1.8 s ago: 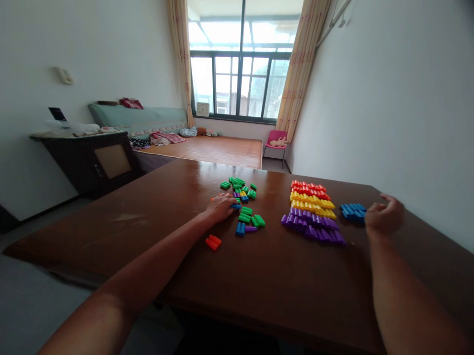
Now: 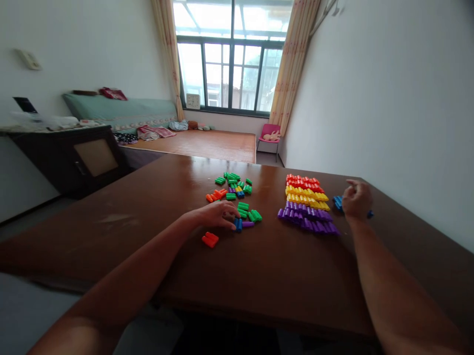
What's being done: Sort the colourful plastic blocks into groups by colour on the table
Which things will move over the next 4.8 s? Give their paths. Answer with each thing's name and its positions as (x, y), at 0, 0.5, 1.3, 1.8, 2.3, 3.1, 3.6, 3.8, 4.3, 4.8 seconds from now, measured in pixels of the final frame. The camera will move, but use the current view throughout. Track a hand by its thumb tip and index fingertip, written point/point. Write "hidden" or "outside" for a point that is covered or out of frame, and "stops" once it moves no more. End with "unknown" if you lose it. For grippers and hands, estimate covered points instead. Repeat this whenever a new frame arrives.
blue plastic block: (238, 225) (247, 206) (350, 200) hidden hidden hidden hidden hidden hidden hidden
blue plastic block: (240, 194) (240, 194) (240, 194) (240, 194) (240, 195) (268, 196) (372, 200) (360, 204) hidden hidden
yellow plastic block: (238, 189) (238, 189) (238, 189) hidden hidden hidden (233, 193) (229, 192) stops
left hand: (237, 229)/(242, 219) (250, 217)/(253, 198) (235, 201)/(239, 192) (236, 194)/(244, 193) (236, 197)/(242, 194) (255, 200)/(259, 198) (236, 195)/(240, 192) (234, 191)/(237, 188) (215, 194)/(216, 191) (202, 189)/(208, 192)
right hand: (353, 190)/(348, 182) (255, 209)/(255, 203) (355, 201)/(357, 201) (341, 191)/(336, 184) (309, 192)/(302, 184) (272, 199)/(275, 195) (369, 199)/(374, 200) (366, 205)/(369, 206) (303, 187)/(300, 184) (247, 206)/(244, 198)

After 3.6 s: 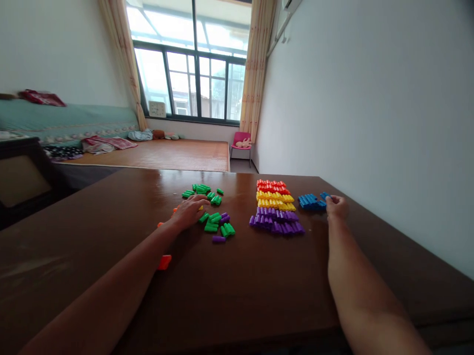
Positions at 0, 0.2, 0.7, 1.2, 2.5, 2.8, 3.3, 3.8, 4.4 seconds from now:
purple plastic block: (225, 218) (225, 218) (225, 218) hidden (177, 210) (165, 209) (165, 209) (167, 212) (164, 213)
green plastic block: (216, 217) (216, 217) (216, 217) (216, 216) (247, 188) (320, 221) (315, 219) stops
left hand: (205, 210)/(209, 206) (201, 206)/(206, 202) (180, 212)/(182, 209) (163, 209)/(171, 211) (170, 212)/(174, 211) (161, 209)/(165, 204) (164, 211)/(166, 207) stops
right hand: (324, 197)/(328, 197) (322, 202)/(325, 202) (268, 193)/(266, 190) (216, 221)/(212, 213) (243, 187)/(248, 188) (314, 218)/(319, 217) (314, 223)/(317, 218) (312, 223)/(318, 219) (311, 220)/(316, 218)

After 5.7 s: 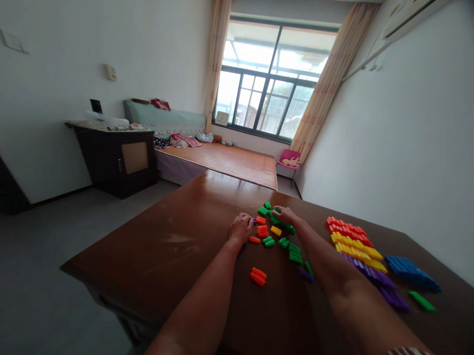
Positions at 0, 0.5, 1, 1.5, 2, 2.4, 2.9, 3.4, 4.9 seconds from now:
green plastic block: (275, 211) (306, 232) outside (473, 322) (462, 316) stops
green plastic block: (295, 256) (295, 256) (295, 256) (295, 256) (295, 256) (295, 256) (295, 251) (373, 249) hidden
right hand: (275, 213)/(274, 209) (301, 239)/(296, 224) (460, 313)/(460, 304) (442, 308)/(446, 305) outside/(465, 309) (311, 249)/(307, 240) (291, 261)/(286, 239) (369, 254)/(368, 244) unknown

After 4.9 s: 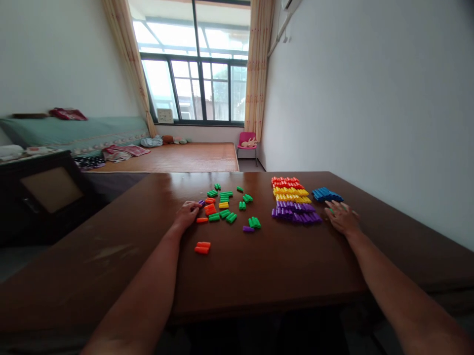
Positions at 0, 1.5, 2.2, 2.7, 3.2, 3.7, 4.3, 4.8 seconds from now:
green plastic block: (254, 223) (332, 209) hidden hidden hidden hidden hidden hidden
green plastic block: (247, 198) (247, 198) (246, 199) (313, 195) (334, 216) (336, 221) stops

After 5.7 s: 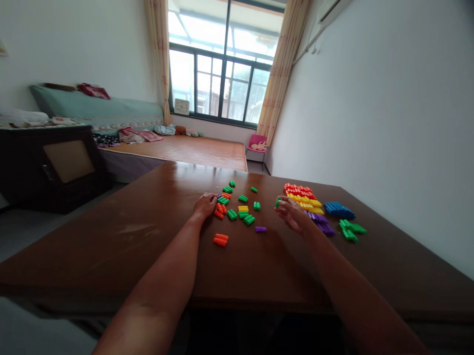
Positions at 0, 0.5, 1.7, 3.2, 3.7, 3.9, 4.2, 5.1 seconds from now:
green plastic block: (280, 203) (371, 242) (360, 238) (360, 238) hidden hidden hidden hidden
green plastic block: (227, 189) (227, 189) (227, 189) (374, 239) (369, 241) stops
green plastic block: (232, 183) (232, 183) (232, 183) (232, 183) (232, 183) (232, 183) (231, 185) (332, 198)
right hand: (279, 203)/(277, 198) (370, 241)/(372, 233) (251, 201)/(248, 197) (371, 234)/(376, 240) (328, 205)/(325, 199) (262, 194)/(257, 188) (236, 189)/(228, 187) (330, 201)/(333, 198)

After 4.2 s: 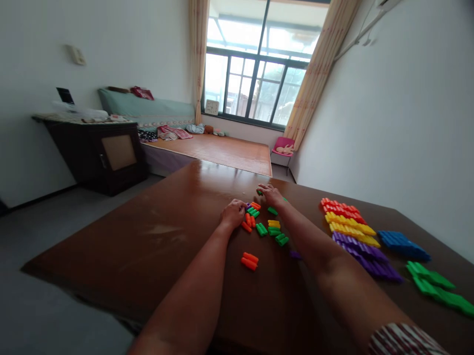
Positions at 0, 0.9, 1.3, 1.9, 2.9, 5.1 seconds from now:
green plastic block: (260, 191) (402, 229) outside (447, 278) hidden hidden
green plastic block: (282, 240) (282, 240) (282, 240) (282, 240) (282, 240) (460, 272)
right hand: (265, 196)/(256, 193) (400, 234)/(401, 229) outside (473, 280)/(468, 268) unknown

